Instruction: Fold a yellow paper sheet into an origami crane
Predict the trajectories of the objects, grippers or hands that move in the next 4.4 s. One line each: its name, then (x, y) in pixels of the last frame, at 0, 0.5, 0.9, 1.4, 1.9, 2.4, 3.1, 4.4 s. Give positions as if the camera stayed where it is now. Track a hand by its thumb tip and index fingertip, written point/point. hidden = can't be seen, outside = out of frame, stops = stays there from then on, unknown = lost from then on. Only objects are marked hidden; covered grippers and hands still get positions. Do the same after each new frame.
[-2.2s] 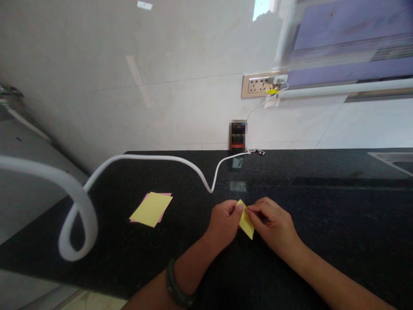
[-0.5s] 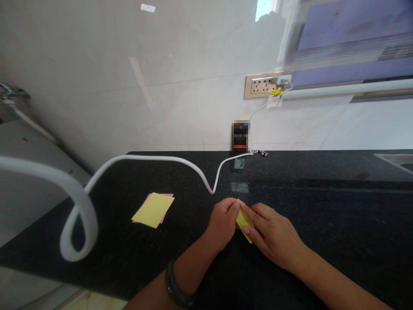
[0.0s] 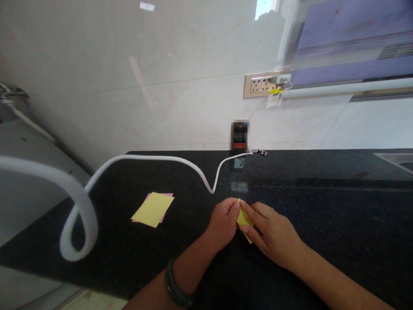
right hand: (245, 228)/(240, 204) (249, 220)/(244, 199) (251, 219)/(243, 210) (248, 225)/(239, 209) (252, 209)/(249, 216) (247, 215)/(246, 226) (246, 215)/(252, 226) (253, 213)/(254, 220)

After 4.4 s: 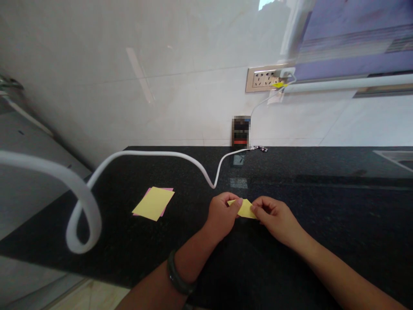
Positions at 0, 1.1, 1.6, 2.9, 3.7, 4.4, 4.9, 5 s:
folded yellow origami paper: (244, 208) (250, 214) (251, 214) (251, 218) (252, 219) (252, 219) (252, 222) (253, 222)
left hand: (243, 200)/(242, 203) (248, 203)/(251, 210) (248, 207)/(250, 212) (248, 207)/(249, 214) (251, 210)/(251, 216) (249, 209)/(248, 214) (252, 212)/(251, 216) (253, 213)/(251, 216)
right hand: (252, 207)/(254, 214) (255, 203)/(250, 202) (256, 201)/(250, 203) (254, 204)/(248, 205) (254, 204)/(248, 208) stops

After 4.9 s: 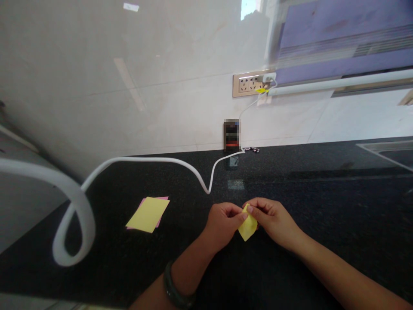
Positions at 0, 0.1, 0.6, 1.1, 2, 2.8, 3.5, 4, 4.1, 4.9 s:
folded yellow origami paper: (248, 224) (248, 225) (248, 220) (249, 227) (241, 208) (240, 209) (241, 215) (243, 214) (243, 215) (244, 218)
left hand: (247, 214)/(246, 218) (248, 215)/(246, 218) (246, 211)/(248, 216) (248, 213)/(250, 219) (242, 207)/(242, 208) (238, 206)/(241, 208) (244, 209)/(246, 208) (242, 205)/(247, 209) (241, 205)/(248, 209) (244, 207)/(243, 210)
right hand: (247, 208)/(243, 212) (247, 208)/(244, 213) (249, 205)/(245, 207) (246, 209)/(248, 214) (252, 200)/(248, 198) (245, 210)/(245, 215) (246, 205)/(242, 208) (245, 206)/(246, 211) (246, 206)/(246, 211) (246, 209)/(248, 215)

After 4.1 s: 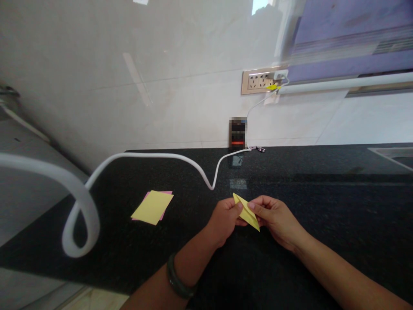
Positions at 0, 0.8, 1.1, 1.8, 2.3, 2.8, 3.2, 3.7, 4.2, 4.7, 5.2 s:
folded yellow origami paper: (247, 213) (248, 216) (248, 216) (246, 213) (255, 230) (247, 213) (248, 213) (250, 214) stops
left hand: (246, 203)/(252, 208) (248, 205)/(247, 208) (241, 197)/(245, 207) (245, 200)/(247, 208) (258, 231)/(258, 235) (251, 208)/(250, 210) (252, 210)/(250, 211) (255, 213)/(253, 215) stops
right hand: (250, 204)/(250, 209) (250, 207)/(251, 213) (250, 207)/(252, 214) (249, 211)/(255, 218) (254, 223)/(257, 227) (252, 204)/(249, 205) (256, 201)/(250, 206) (259, 199)/(254, 205) (247, 207)/(252, 205) (247, 207)/(248, 211) (250, 203)/(249, 212)

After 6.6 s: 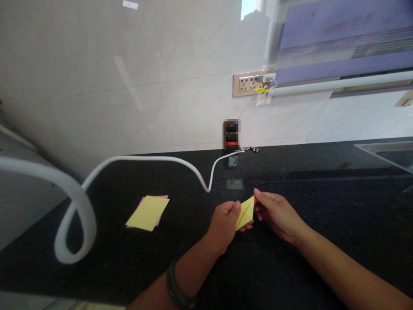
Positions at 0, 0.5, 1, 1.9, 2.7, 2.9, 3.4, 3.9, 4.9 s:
folded yellow origami paper: (245, 213) (248, 214) (245, 208) (242, 207) (244, 205) (245, 205) (243, 201) (244, 203) (244, 206)
left hand: (241, 201)/(248, 211) (251, 212)/(249, 213) (246, 211)/(239, 196) (245, 207)/(250, 207) (248, 210)/(252, 207) (249, 211)/(253, 209) (242, 206)/(245, 208) (245, 207)/(246, 204) (238, 199)/(249, 205)
right hand: (257, 191)/(254, 208) (254, 194)/(257, 209) (247, 209)/(244, 209) (249, 205)/(245, 199) (246, 208)/(245, 194) (249, 207)/(246, 193) (252, 203)/(248, 194) (253, 202)/(247, 197) (253, 200)/(249, 206)

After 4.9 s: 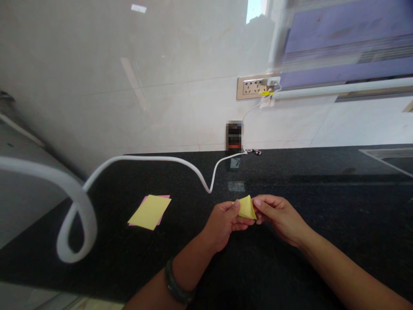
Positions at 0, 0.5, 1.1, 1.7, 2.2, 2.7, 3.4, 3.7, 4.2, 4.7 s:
left hand: (240, 200)/(251, 207) (250, 211)/(252, 211) (248, 209)/(250, 210) (239, 200)/(248, 206) (238, 199)/(245, 205) (241, 204)/(247, 208) (250, 214)/(250, 208) (249, 213)/(250, 207) (252, 213)/(254, 214) (246, 211)/(253, 220)
right hand: (255, 202)/(251, 208) (256, 201)/(251, 200) (257, 208)/(250, 192) (251, 209)/(246, 206) (253, 209)/(246, 203) (255, 209)/(250, 198) (255, 204)/(250, 201) (253, 206)/(250, 207) (252, 208)/(248, 212) (252, 208)/(247, 208)

